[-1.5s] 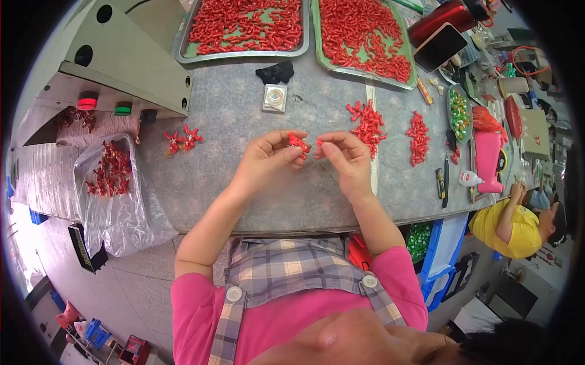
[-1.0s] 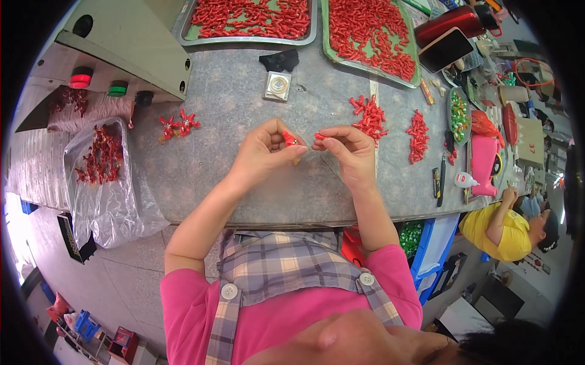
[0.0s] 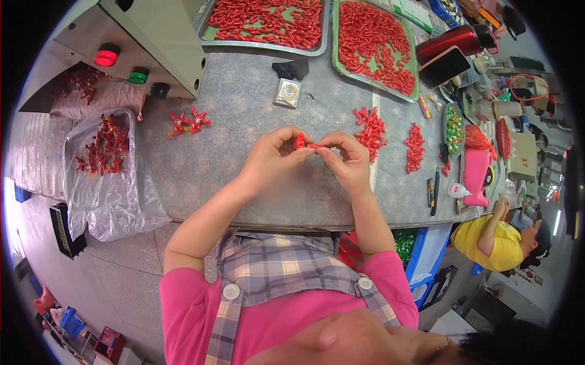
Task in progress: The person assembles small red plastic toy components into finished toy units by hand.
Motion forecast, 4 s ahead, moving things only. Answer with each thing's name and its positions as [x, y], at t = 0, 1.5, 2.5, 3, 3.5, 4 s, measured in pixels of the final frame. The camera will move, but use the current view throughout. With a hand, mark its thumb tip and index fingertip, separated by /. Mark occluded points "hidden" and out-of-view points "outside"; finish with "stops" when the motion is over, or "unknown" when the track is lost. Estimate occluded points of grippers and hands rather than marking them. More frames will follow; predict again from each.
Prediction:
red toy figure body: [300, 142] [260, 96] [300, 137] [307, 155] [303, 165] [301, 165]
red toy limb: [315, 146] [302, 89] [312, 137] [317, 158] [313, 167] [311, 168]
left hand: [309, 150]/[310, 144] [258, 96]/[261, 88] [298, 143]/[298, 132] [305, 160]/[306, 151] [299, 172]/[300, 163] [298, 172]/[299, 164]
right hand: [319, 151]/[320, 144] [304, 88]/[308, 84] [315, 141]/[320, 133] [322, 161]/[325, 154] [315, 172]/[321, 166] [312, 173]/[318, 168]

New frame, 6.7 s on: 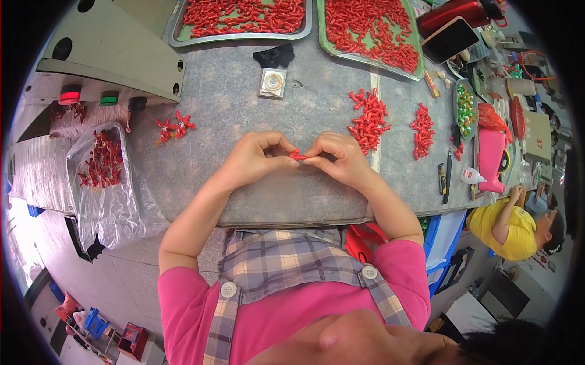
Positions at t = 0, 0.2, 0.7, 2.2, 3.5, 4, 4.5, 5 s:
red toy figure body: [295, 155] [295, 154] [298, 155] [288, 133] [286, 127] [284, 127] [261, 98] [260, 96]
red toy limb: [304, 158] [304, 157] [310, 161] [278, 127] [274, 126] [272, 124] [248, 97] [245, 96]
red toy limb: hidden hidden hidden hidden [301, 136] [301, 140] [281, 79] [294, 80]
left hand: [293, 163]/[292, 155] [293, 162]/[292, 155] [294, 159]/[299, 150] [292, 140]/[294, 132] [293, 135]/[290, 125] [291, 136]/[290, 127] [267, 106]/[271, 96] [254, 99]/[267, 93]
right hand: [306, 162]/[312, 156] [306, 162]/[311, 156] [309, 167]/[318, 158] [415, 124]/[417, 120] [303, 142]/[303, 132] [303, 146]/[301, 134] [290, 82]/[286, 75] [300, 86]/[297, 78]

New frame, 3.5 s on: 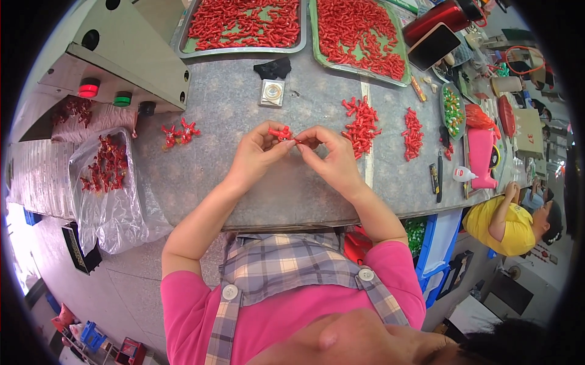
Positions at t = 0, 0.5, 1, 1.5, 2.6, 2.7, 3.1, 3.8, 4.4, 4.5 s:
red toy figure body: [285, 134] [284, 134] [262, 107] [261, 105] [270, 118] [275, 122] [282, 130] [294, 156] [300, 165] [299, 165]
red toy limb: [274, 133] [272, 131] [250, 106] [248, 105] [257, 121] [261, 125] [268, 132] [282, 157] stops
red toy limb: [299, 142] [300, 145] [280, 90] [292, 90] [297, 112] [294, 121] [296, 132] [306, 160] [310, 168] [310, 168]
left hand: [292, 141]/[289, 132] [291, 141]/[289, 133] [268, 114]/[271, 105] [257, 107]/[267, 103] [273, 123]/[273, 113] [277, 128]/[277, 116] [285, 137]/[282, 124] [293, 162]/[294, 149] [296, 171]/[298, 159] [297, 170]/[298, 157]
right hand: [302, 147]/[301, 138] [301, 150]/[300, 139] [288, 93]/[285, 86] [298, 96]/[294, 88] [298, 118]/[297, 108] [297, 126]/[296, 117] [294, 137]/[295, 127] [305, 163]/[307, 154] [308, 173]/[311, 162] [309, 172]/[311, 162]

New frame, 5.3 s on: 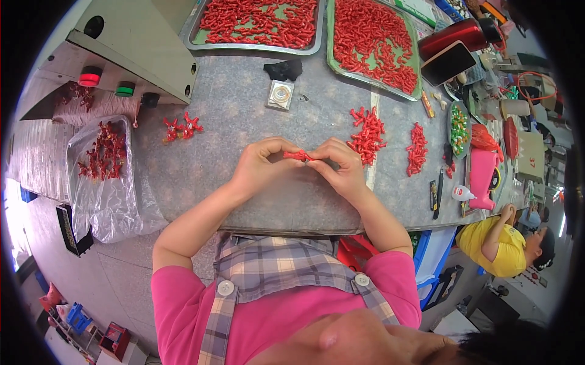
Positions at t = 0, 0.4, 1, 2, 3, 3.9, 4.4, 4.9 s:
red toy figure body: [301, 156] [301, 156] [301, 155] [302, 156] [301, 156] [298, 155] [218, 122] [217, 120]
left hand: [299, 163]/[301, 155] [299, 163]/[301, 155] [299, 163]/[301, 155] [299, 163]/[298, 155] [299, 164]/[298, 155] [294, 157]/[295, 149] [219, 129]/[206, 110] [103, 86]/[104, 82]
right hand: [310, 164]/[312, 157] [310, 163]/[312, 157] [310, 163]/[311, 157] [309, 164]/[311, 157] [309, 163]/[311, 157] [308, 171]/[314, 154] [313, 158]/[312, 146] [308, 151]/[306, 146]

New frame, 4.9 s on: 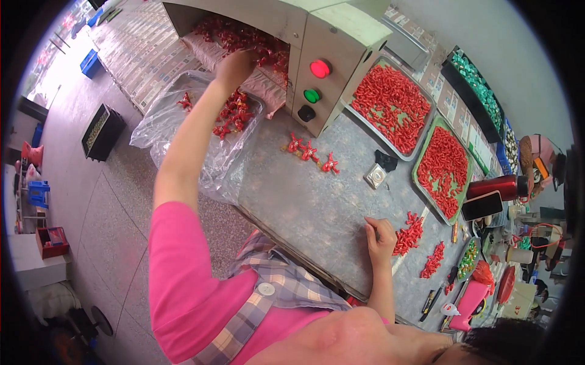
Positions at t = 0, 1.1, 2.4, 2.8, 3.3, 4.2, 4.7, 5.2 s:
red toy figure body: hidden [350, 209] [373, 210] [375, 213] [371, 216] [362, 223] [362, 207] [364, 202]
red toy limb: hidden hidden hidden hidden [386, 217] [369, 228] [388, 194] [386, 201]
left hand: [256, 63]/[258, 60] [346, 207]/[352, 201] [375, 206]/[378, 204] [377, 213]/[379, 209] [373, 222]/[375, 216] [365, 225]/[363, 227] [363, 215]/[368, 210] [363, 210]/[372, 200]
right hand: [368, 224]/[369, 219] [363, 226]/[367, 217] [406, 212]/[411, 210] [411, 210]/[415, 212] [392, 216]/[391, 212] [369, 230]/[371, 223] [387, 198]/[389, 194] [382, 176]/[384, 174]

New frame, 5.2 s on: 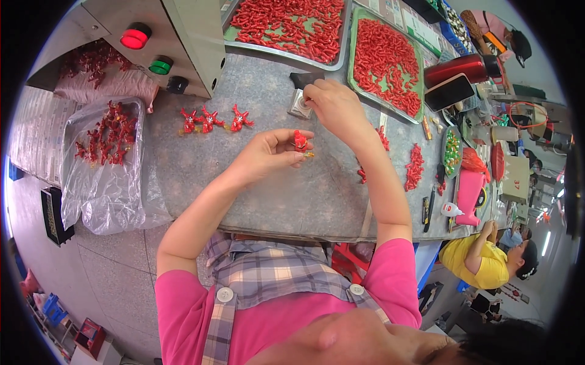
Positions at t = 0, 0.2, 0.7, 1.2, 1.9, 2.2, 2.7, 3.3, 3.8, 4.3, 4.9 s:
red toy figure body: [301, 142] [301, 142] [301, 145] [308, 153] [303, 157] [307, 161] [303, 162] [306, 171] [305, 174] stops
red toy limb: [328, 129] [328, 132] [328, 142] [336, 149] [325, 160] [320, 163] [314, 166] [316, 175] [314, 178] stops
left hand: [303, 153]/[311, 135] [304, 155]/[310, 134] [303, 150]/[311, 137] [307, 164]/[315, 144] [308, 162]/[315, 149] [309, 169]/[309, 158] [304, 171]/[302, 162] [303, 176]/[304, 168] [304, 183]/[303, 176] stops
right hand: [311, 100]/[313, 97] [316, 101]/[319, 97] [331, 144]/[333, 138] [336, 152]/[336, 147] [326, 163]/[328, 156] [321, 166]/[324, 160] [325, 170]/[324, 164] [320, 179]/[325, 174] [316, 182]/[319, 176] [310, 184]/[316, 179] [310, 185]/[314, 179]

